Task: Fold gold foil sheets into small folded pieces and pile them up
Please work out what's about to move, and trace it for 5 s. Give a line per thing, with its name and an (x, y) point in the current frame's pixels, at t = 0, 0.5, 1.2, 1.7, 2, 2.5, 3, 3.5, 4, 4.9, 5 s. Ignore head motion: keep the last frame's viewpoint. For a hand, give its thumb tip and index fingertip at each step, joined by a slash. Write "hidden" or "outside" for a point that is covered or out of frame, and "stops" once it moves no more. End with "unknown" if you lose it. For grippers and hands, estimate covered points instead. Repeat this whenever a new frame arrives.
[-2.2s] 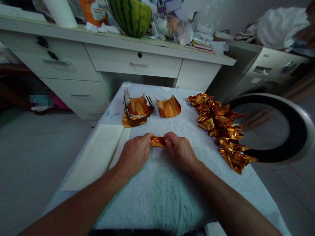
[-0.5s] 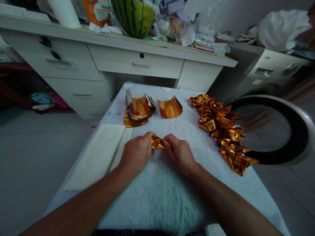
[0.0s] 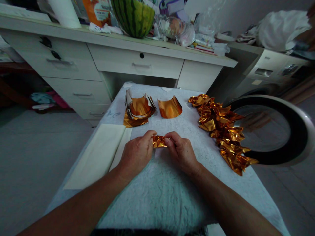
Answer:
small folded gold foil piece: (159, 142) (160, 143) (166, 143) (168, 146) (167, 147) (167, 146) (167, 139) (168, 142) (174, 135) hidden hidden
left hand: (151, 140)/(155, 135) (153, 139)/(156, 140) (157, 140)/(156, 139) (162, 147)/(158, 145) (161, 145)/(155, 144) (160, 142)/(157, 142) (158, 146)/(159, 148) (155, 148)/(161, 151) (154, 144)/(160, 128) (156, 147)/(163, 135) (156, 147)/(163, 138)
right hand: (165, 140)/(164, 141) (171, 144)/(169, 145) (178, 144)/(176, 143) (176, 147)/(175, 141) (177, 147)/(178, 143) (176, 145)/(178, 142) (176, 141)/(174, 131) (173, 136)/(175, 137) (184, 134)/(182, 135) (241, 113)/(235, 112) (220, 113)/(215, 113)

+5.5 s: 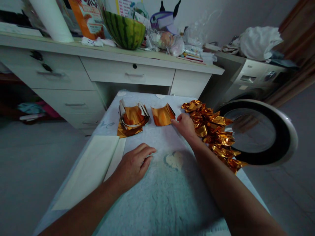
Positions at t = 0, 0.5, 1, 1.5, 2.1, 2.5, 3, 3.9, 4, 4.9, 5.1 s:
gold foil sheet with white back: (163, 116) (164, 118) (164, 143) (158, 156) (159, 151) (155, 154) (158, 155) (161, 147) (161, 147) (159, 152) (159, 150)
left hand: (150, 156)/(157, 153) (150, 157)/(156, 155) (139, 145)/(144, 137) (146, 146)/(150, 142) (145, 148)/(150, 142) (145, 148)/(149, 142) (145, 146)/(143, 132) (145, 151)/(150, 137) (144, 155)/(153, 142) (151, 153)/(148, 135) (151, 152)/(150, 135)
right hand: (172, 120)/(177, 121) (177, 120)/(176, 123) (181, 134)/(184, 138) (173, 142)/(176, 146) (171, 137)/(174, 134) (162, 171)/(162, 162) (170, 140)/(169, 132) (172, 150)/(168, 143) (172, 152)/(168, 147) (166, 150)/(168, 150) (167, 147)/(169, 148)

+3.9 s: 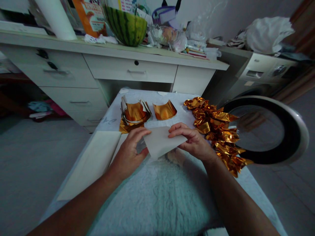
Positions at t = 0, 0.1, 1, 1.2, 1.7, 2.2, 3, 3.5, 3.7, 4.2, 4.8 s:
gold foil sheet with white back: (162, 142) (162, 142) (160, 148) (160, 146) (161, 145) (161, 145) (161, 145) (161, 146) (161, 146) (162, 148) (161, 152)
left hand: (147, 147)/(151, 133) (146, 150)/(154, 138) (153, 148)/(150, 131) (152, 147)/(152, 131) (154, 146)/(150, 136) (152, 142)/(152, 145) (151, 141)/(152, 144) (151, 141)/(153, 142) (151, 141)/(153, 143) (150, 143)/(152, 146) (148, 148)/(148, 154)
right hand: (174, 145)/(169, 138) (173, 147)/(169, 142) (167, 146)/(169, 146) (168, 143)/(171, 144) (168, 139)/(171, 138) (168, 138)/(172, 138) (167, 139)/(172, 139) (167, 139)/(172, 139) (167, 139)/(172, 140) (168, 138)/(170, 128) (167, 142)/(167, 143)

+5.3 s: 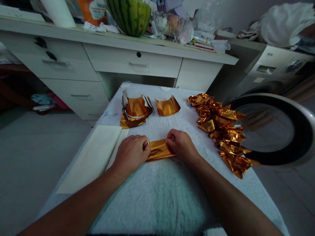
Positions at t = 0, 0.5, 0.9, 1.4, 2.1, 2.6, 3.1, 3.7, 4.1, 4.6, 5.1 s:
left hand: (147, 146)/(145, 151) (149, 145)/(154, 151) (153, 146)/(155, 150) (154, 151)/(153, 150) (154, 154)/(159, 154) (156, 162)/(162, 159) (156, 166)/(163, 160) (144, 173)/(157, 164) (140, 174)/(152, 165) (144, 172)/(152, 168) (146, 171)/(152, 167)
right hand: (168, 140)/(169, 141) (169, 139)/(167, 141) (164, 143)/(164, 144) (160, 149)/(164, 143) (164, 150)/(163, 145) (165, 151)/(162, 145) (166, 149)/(163, 143) (161, 152)/(160, 154) (153, 159)/(160, 151) (164, 157)/(163, 138) (175, 155)/(174, 130)

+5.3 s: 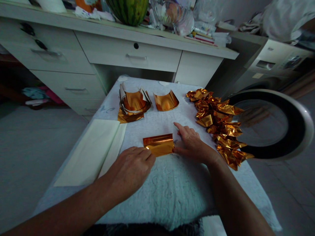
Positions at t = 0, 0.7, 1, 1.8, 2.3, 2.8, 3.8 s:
left hand: (149, 161)/(150, 164) (155, 157)/(158, 152) (155, 153)/(158, 152) (151, 147)/(152, 152) (147, 148)/(146, 153) (147, 147)/(145, 154) (146, 148)/(143, 155)
right hand: (175, 148)/(174, 124) (165, 155)/(165, 150) (166, 150)/(164, 151) (166, 146)/(168, 149) (167, 144)/(171, 147) stops

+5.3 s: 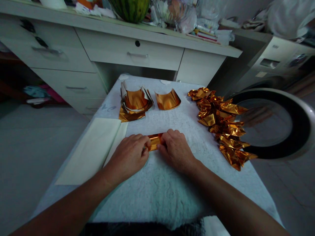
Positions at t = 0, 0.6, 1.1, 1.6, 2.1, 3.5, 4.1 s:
left hand: (145, 149)/(148, 149) (148, 148)/(148, 149) (147, 149)/(148, 149) (147, 149)/(148, 150) (145, 150)/(148, 150) (150, 144)/(151, 146) (149, 145)/(152, 147)
right hand: (158, 145)/(162, 144) (152, 146)/(161, 141) (159, 145)/(166, 140) (171, 143)/(177, 137) (180, 142)/(180, 137) (156, 142)/(162, 140) (171, 139)/(171, 135)

